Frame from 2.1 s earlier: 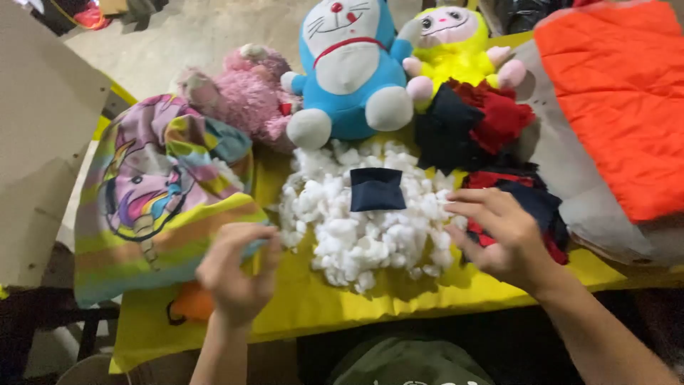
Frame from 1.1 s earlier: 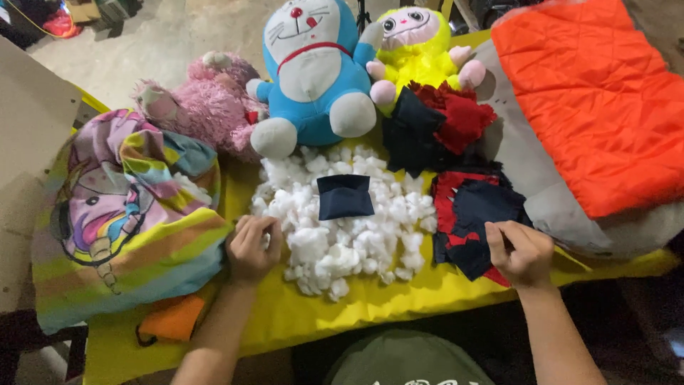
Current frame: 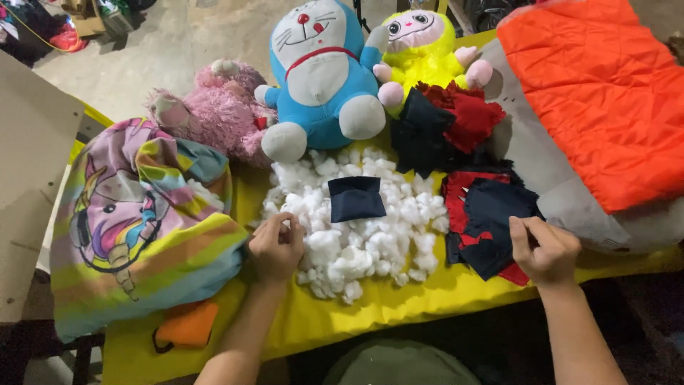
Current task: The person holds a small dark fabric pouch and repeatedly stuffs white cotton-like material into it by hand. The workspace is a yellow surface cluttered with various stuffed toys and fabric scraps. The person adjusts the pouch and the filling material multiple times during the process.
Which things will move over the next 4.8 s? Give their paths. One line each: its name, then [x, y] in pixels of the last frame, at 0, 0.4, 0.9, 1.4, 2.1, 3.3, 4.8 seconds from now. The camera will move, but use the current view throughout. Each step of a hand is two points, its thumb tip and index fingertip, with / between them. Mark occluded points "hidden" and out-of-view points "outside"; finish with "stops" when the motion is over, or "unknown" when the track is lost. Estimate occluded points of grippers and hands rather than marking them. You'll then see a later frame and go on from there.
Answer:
right hand: [515, 218]/[518, 233] [513, 218]/[519, 233] [511, 219]/[515, 232] [508, 218]/[512, 228] [505, 215]/[511, 227] [506, 215]/[510, 224] [515, 209]/[517, 218]

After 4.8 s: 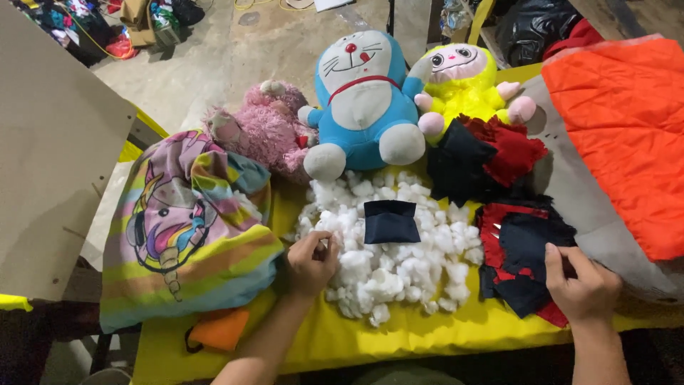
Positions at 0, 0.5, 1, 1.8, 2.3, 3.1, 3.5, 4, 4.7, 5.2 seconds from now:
small dark navy fabric pouch: [391, 221] [391, 221] [391, 219] [363, 213] [369, 222] [359, 216] [358, 215] [362, 216] [355, 210] [355, 215]
left hand: [336, 238]/[333, 239] [339, 237]/[336, 240] [360, 223]/[361, 217] [368, 233]/[343, 191] [366, 232]/[366, 203] [361, 223]/[354, 203] [359, 228]/[354, 208] [361, 229]/[362, 213] [359, 224]/[349, 206] [359, 226]/[355, 212]
right hand: [554, 247]/[556, 256] [484, 220]/[490, 228] [399, 216]/[403, 198] [385, 198]/[383, 197] [383, 205]/[381, 203] [380, 210]/[377, 212] [378, 216]/[375, 215] [380, 221]/[380, 228] [397, 210]/[400, 204] [397, 195]/[394, 193]

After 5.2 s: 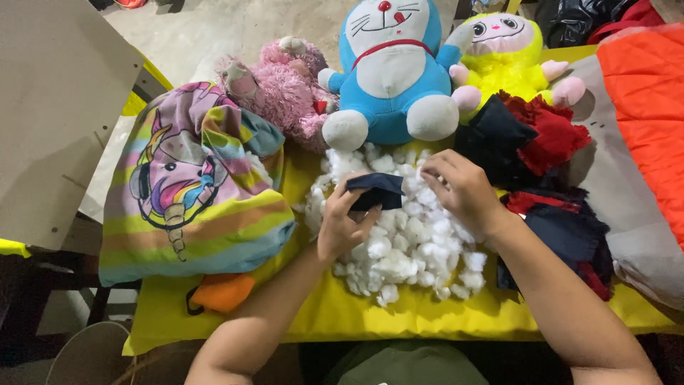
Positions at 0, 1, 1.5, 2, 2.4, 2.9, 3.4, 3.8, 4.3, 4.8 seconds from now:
small white cotton tuft: [430, 179] [378, 192] [380, 194] [383, 197] [383, 196] hidden hidden hidden hidden hidden
right hand: [422, 174]/[419, 171] [387, 194]/[379, 186] [395, 200]/[383, 192] [408, 216]/[387, 189] [404, 204]/[394, 195] [400, 210]/[389, 192] [412, 213]/[395, 186] [409, 211]/[385, 189] [396, 207]/[397, 201] [397, 197]/[395, 195]

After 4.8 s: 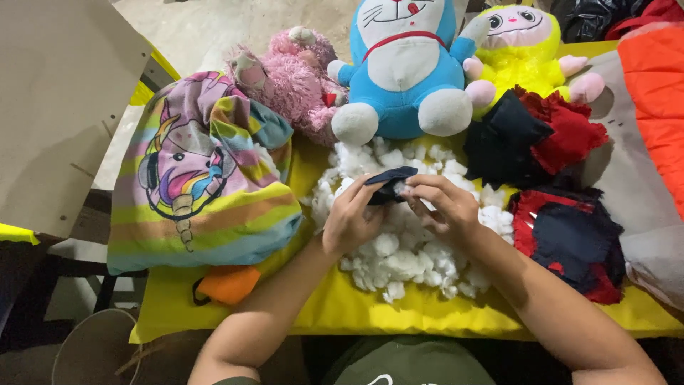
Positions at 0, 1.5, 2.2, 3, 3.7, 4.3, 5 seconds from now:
small dark navy fabric pouch: [388, 183] [399, 188] [395, 188] [360, 168] [361, 168] [368, 171] [367, 173]
small white cotton tuft: hidden hidden hidden hidden hidden [421, 177] [400, 183]
left hand: [388, 197]/[387, 183] [378, 205]/[398, 181] [386, 199]/[394, 182] [356, 174]/[356, 168] [354, 172]/[354, 168] [368, 179]/[360, 169] [369, 182]/[360, 166]
right hand: [407, 193]/[405, 191] [386, 210]/[397, 206] [390, 205]/[412, 205] [403, 191]/[412, 202] [409, 187]/[408, 170] [413, 173]/[412, 164] [424, 190]/[399, 186]

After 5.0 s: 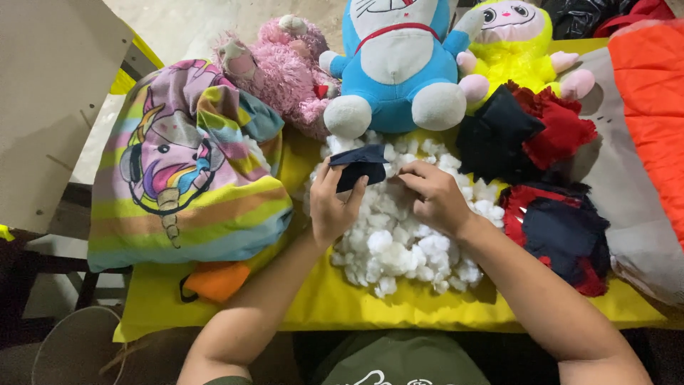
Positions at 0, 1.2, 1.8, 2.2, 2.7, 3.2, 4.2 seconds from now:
small dark navy fabric pouch: [360, 167] [384, 178] [380, 176] [375, 174] [378, 173] [382, 175] [353, 165]
left hand: [362, 176]/[353, 160] [385, 195]/[388, 181] [379, 193]/[382, 177] [375, 188]/[379, 174] [380, 188]/[387, 172] [394, 203]/[392, 174] [356, 174]/[351, 163]
right hand: [417, 184]/[392, 180] [398, 185]/[392, 186] [387, 194]/[391, 187] [389, 195]/[387, 183] [384, 202]/[386, 183] [383, 211]/[382, 190] [388, 183]/[391, 178]

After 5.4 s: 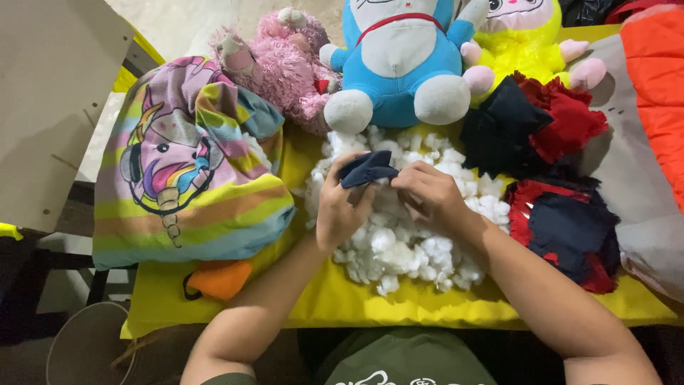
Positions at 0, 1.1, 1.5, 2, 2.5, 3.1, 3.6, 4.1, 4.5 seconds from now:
small dark navy fabric pouch: [368, 169] [372, 175] [384, 179] [383, 178] [381, 179] [383, 179] [383, 178] [379, 172] [378, 169]
left hand: [374, 179]/[371, 167] [380, 186]/[378, 175] [386, 193]/[393, 178] [384, 188]/[393, 175] [383, 189]/[392, 176] [383, 188]/[397, 176] [380, 190]/[388, 180] [378, 181]/[380, 177] [378, 177]/[373, 175]
right hand: [395, 182]/[385, 190] [400, 182]/[391, 181] [393, 191]/[394, 195] [390, 195]/[385, 188] [396, 191]/[396, 185] [394, 196]/[398, 192] [390, 197]/[394, 196] [393, 188]/[398, 186] [389, 190]/[398, 193]

